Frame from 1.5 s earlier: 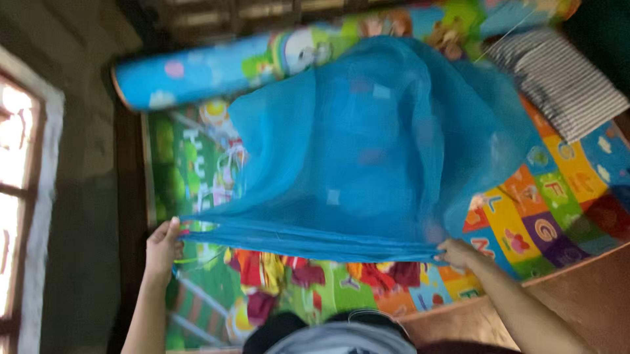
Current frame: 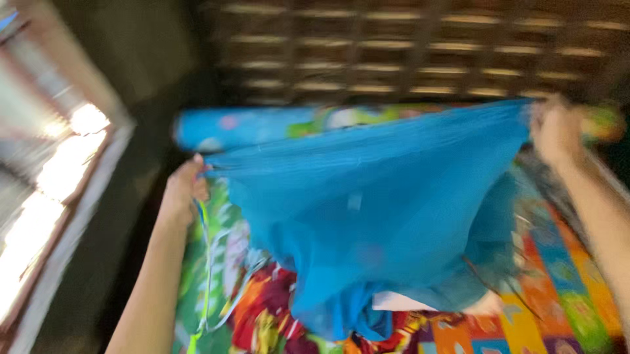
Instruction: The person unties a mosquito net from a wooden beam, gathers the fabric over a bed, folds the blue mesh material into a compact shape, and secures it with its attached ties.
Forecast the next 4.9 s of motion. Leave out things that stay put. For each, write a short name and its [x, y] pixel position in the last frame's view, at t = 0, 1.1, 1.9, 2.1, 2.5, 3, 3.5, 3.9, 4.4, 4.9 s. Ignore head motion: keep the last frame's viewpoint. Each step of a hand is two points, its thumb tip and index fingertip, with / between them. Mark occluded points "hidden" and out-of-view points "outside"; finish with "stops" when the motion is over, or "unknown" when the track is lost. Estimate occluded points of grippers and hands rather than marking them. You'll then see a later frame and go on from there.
blue mosquito net with ties: [379, 211] [389, 178] [368, 117] [384, 159] [381, 183] [417, 175] [425, 165] [516, 150] [607, 141] [540, 136]
left hand: [197, 156]/[205, 167] outside [178, 206]/[179, 207] [223, 249]/[204, 230] [365, 268]/[364, 255] [500, 272]/[496, 264] [523, 223]/[514, 217] outside outside outside
right hand: [536, 121]/[538, 117] [605, 85]/[608, 67] [425, 192]/[417, 186] [415, 251]/[407, 238] [464, 294]/[461, 283] [582, 285]/[579, 274] outside outside outside outside

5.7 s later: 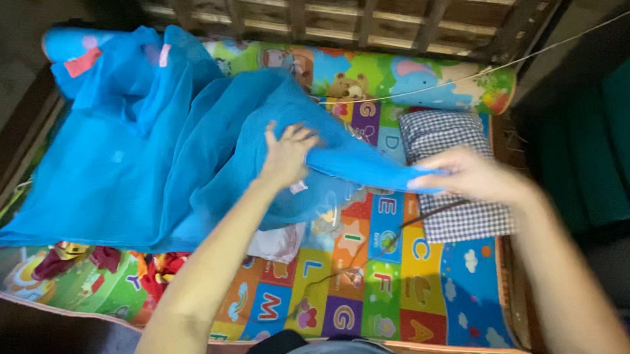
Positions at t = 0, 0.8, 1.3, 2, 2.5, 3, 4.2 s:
blue mosquito net with ties: [197, 157] [179, 157] [183, 138] [176, 133] [191, 127] [186, 142] [173, 131]
left hand: [297, 168]/[317, 143] [254, 266]/[249, 272] [289, 189]/[284, 169] [326, 228]/[339, 212] [321, 170]/[320, 152] [294, 93]/[295, 90] [266, 123]/[270, 125]
right hand: [424, 188]/[414, 187] [292, 166]/[285, 164] [385, 220]/[375, 215] [320, 172]/[324, 169] [297, 217]/[301, 209] [367, 163]/[368, 145] [272, 217]/[276, 228]

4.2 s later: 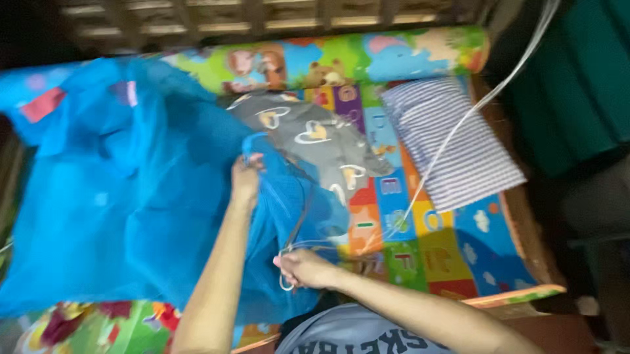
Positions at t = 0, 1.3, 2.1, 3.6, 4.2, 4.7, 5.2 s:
blue mosquito net with ties: [157, 192] [175, 177] [200, 182] [177, 191] [169, 202] [235, 184] [226, 193]
left hand: [256, 156]/[260, 157] [351, 194]/[355, 190] [385, 226]/[387, 186] [325, 191]/[339, 177] [333, 187]/[332, 170] [285, 222]/[281, 208] [216, 224]/[192, 232]
right hand: [291, 252]/[298, 261] [391, 174]/[390, 191] [416, 191]/[416, 213] [382, 198]/[382, 157] [368, 152]/[373, 175] [483, 111]/[487, 130] [463, 92]/[460, 96]

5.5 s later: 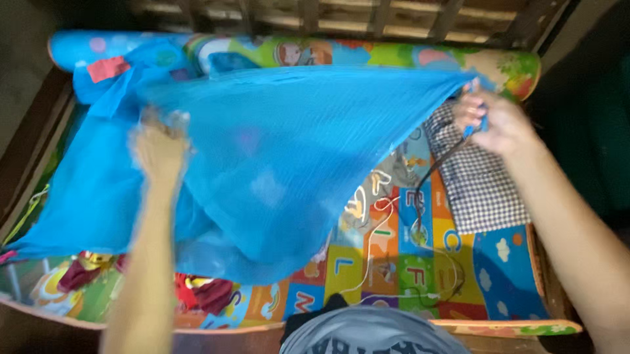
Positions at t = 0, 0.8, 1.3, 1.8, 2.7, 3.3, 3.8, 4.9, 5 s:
blue mosquito net with ties: [231, 162] [239, 165] [231, 164] [248, 164] [252, 171] [250, 169] [255, 163] [263, 169] [265, 170]
left hand: [178, 131]/[179, 128] [291, 209]/[272, 199] [233, 254]/[238, 242] [273, 217]/[271, 206] [307, 245]/[310, 233] [305, 188]/[302, 176] [290, 200]/[278, 175] [317, 246]/[306, 224] [334, 264]/[309, 223]
right hand: [475, 84]/[471, 94] [501, 57]/[489, 64] [464, 140]/[465, 149] [489, 175]/[479, 160] [511, 190]/[506, 176] [519, 171]/[512, 164] [546, 146]/[546, 140] [562, 111]/[562, 117] [558, 109]/[562, 117]

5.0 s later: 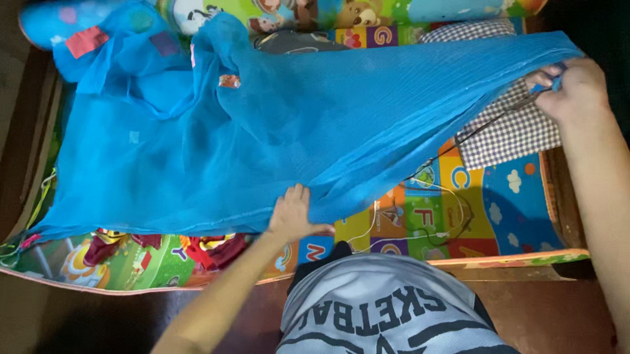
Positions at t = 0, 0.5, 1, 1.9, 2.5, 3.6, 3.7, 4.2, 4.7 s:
blue mosquito net with ties: [256, 138] [256, 137] [232, 117] [203, 8] [193, 124] [98, 120] [68, 105] [20, 87] [39, 91]
left hand: [329, 229]/[304, 190] [343, 212]/[294, 194] [199, 148]/[201, 130] [109, 110]/[107, 108] [282, 196]/[287, 217] [73, 113]/[73, 95] [20, 108]/[21, 90] outside outside
right hand: [563, 58]/[567, 65] [547, 39]/[553, 42] [497, 91]/[498, 91] [494, 43]/[499, 3] [340, 227]/[333, 207] [171, 191]/[218, 195] [149, 167]/[200, 179] [78, 121]/[145, 120] [163, 164]/[164, 147]

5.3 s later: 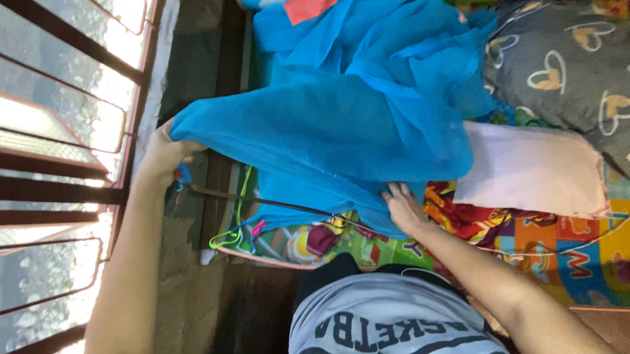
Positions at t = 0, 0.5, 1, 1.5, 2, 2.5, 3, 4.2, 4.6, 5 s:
blue mosquito net with ties: [345, 113] [319, 114] [340, 116] [347, 124] [357, 119] [348, 91] [361, 119] [375, 122] [421, 127] [394, 110]
left hand: [202, 149]/[199, 127] [202, 137]/[191, 132] [243, 204]/[240, 204] [260, 230]/[252, 220] [266, 216]/[267, 224] [272, 201]/[269, 197] [262, 191]/[258, 169] [292, 201]/[292, 207] [272, 177]/[246, 181] [203, 131]/[178, 162]
right hand: [397, 205]/[386, 192] [438, 87]/[421, 62] [402, 163]/[380, 146] [395, 161]/[377, 153] [398, 165]/[382, 158] [439, 162]/[424, 141] [474, 189]/[453, 161] [476, 202]/[459, 182] outside [466, 173]/[440, 156]

